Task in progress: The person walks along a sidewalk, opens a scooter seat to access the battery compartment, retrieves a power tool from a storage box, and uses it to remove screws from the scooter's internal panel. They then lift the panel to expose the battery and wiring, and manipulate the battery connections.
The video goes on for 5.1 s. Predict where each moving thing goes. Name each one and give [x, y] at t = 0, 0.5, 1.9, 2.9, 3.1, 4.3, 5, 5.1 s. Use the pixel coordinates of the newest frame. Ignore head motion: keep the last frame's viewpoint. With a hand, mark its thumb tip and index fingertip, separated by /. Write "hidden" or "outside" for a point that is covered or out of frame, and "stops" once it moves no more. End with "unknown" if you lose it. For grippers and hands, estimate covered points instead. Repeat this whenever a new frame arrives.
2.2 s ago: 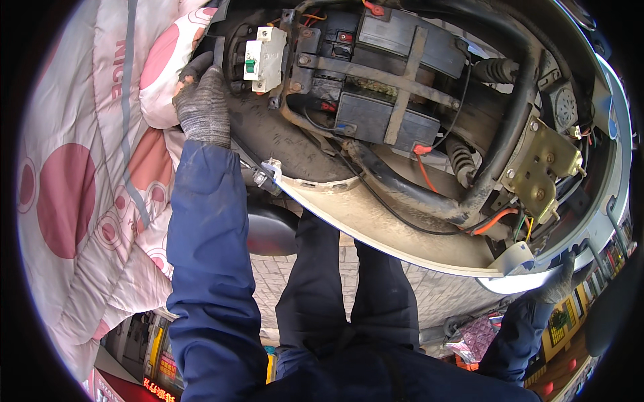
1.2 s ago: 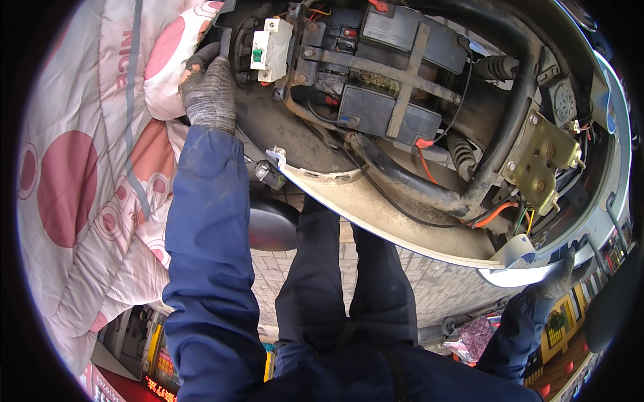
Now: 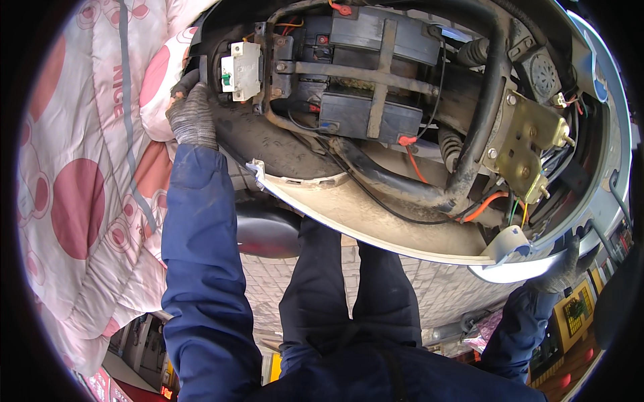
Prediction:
left hand: [200, 85]/[192, 81] [196, 90]/[189, 84] [201, 86]/[195, 77] [208, 80]/[199, 80] [207, 81]/[199, 79] [408, 110]/[380, 88] [371, 103]/[358, 79] [364, 101]/[354, 78]
right hand: [577, 239]/[594, 235] [575, 244]/[592, 238] [577, 232]/[593, 229] [585, 227]/[593, 221] [583, 227]/[591, 221] [579, 220]/[587, 217] stops

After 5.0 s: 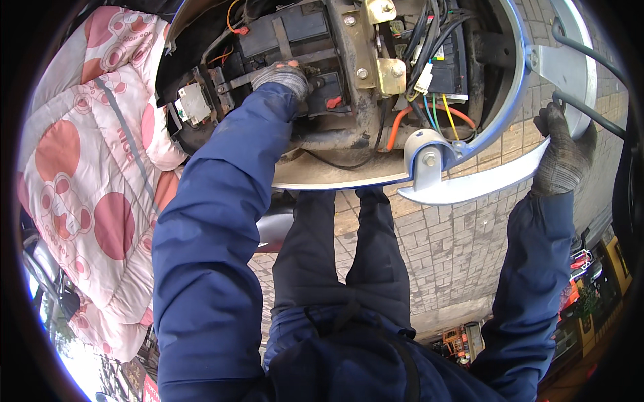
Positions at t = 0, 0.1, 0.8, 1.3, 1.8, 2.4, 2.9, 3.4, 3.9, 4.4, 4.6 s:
left hand: [306, 85]/[292, 71] [300, 86]/[289, 72] [311, 83]/[282, 72] [320, 76]/[298, 63] [308, 82]/[294, 64] [199, 125]/[178, 127] [193, 117]/[170, 127] [191, 118]/[182, 121] [195, 121]/[188, 124] [190, 121]/[165, 122] [251, 64]/[227, 64]
right hand: [551, 106]/[570, 104] [550, 106]/[568, 104] [555, 104]/[563, 101] [551, 104]/[562, 100] [552, 102]/[563, 99] [551, 102]/[566, 98] [555, 101]/[565, 97] [556, 101]/[567, 97] [551, 98]/[578, 94] [559, 80]/[575, 78] [559, 82]/[576, 79]

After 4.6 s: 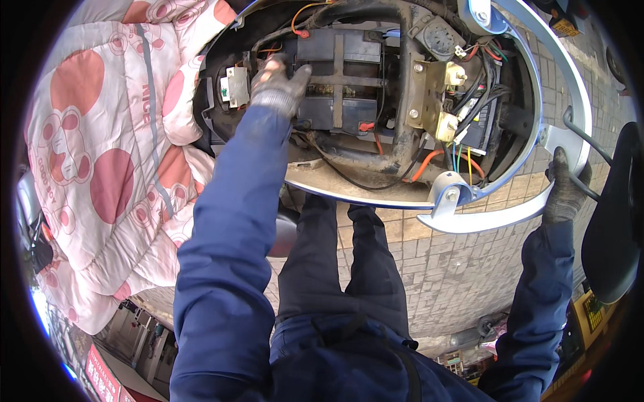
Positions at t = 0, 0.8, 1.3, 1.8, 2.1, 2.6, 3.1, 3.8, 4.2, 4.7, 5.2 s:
left hand: [306, 69]/[279, 60] [305, 61]/[284, 49] [299, 63]/[285, 49] [333, 83]/[319, 58] [350, 88]/[335, 63] [344, 91]/[331, 67] [215, 88]/[195, 86] [210, 78]/[204, 82] stops

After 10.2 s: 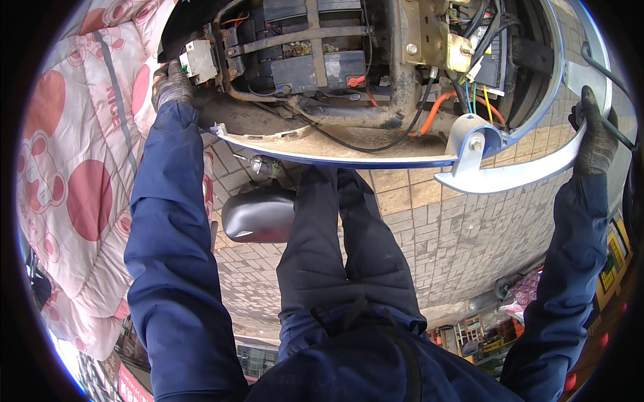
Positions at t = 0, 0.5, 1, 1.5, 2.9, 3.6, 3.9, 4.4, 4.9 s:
left hand: [173, 60]/[164, 68] [174, 61]/[168, 67] [176, 62]/[169, 67] [178, 63]/[173, 68] [178, 66]/[174, 69] [181, 65]/[176, 68] [182, 66]/[176, 68] [265, 29]/[250, 17] [274, 18]/[278, 19]
right hand: [583, 93]/[585, 97] [581, 93]/[587, 97] [583, 96]/[585, 99] [583, 96]/[586, 99] [581, 99]/[587, 100] [583, 99]/[587, 99] [585, 99]/[588, 99] [584, 100]/[590, 100] [587, 108]/[595, 105]

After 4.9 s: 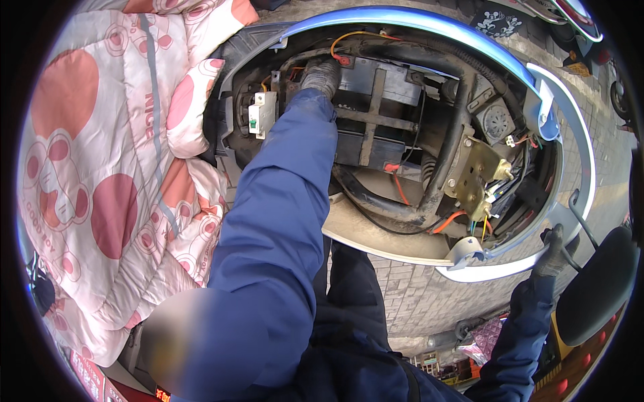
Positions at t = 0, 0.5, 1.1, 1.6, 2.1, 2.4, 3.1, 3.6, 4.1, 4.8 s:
left hand: [329, 70]/[330, 70] [326, 67]/[323, 66] [329, 58]/[324, 58] [331, 55]/[325, 56] [329, 59]/[326, 61] [332, 60]/[331, 61] [264, 132]/[257, 120] [240, 123]/[228, 116] [348, 106]/[327, 92] [371, 65]/[346, 63]

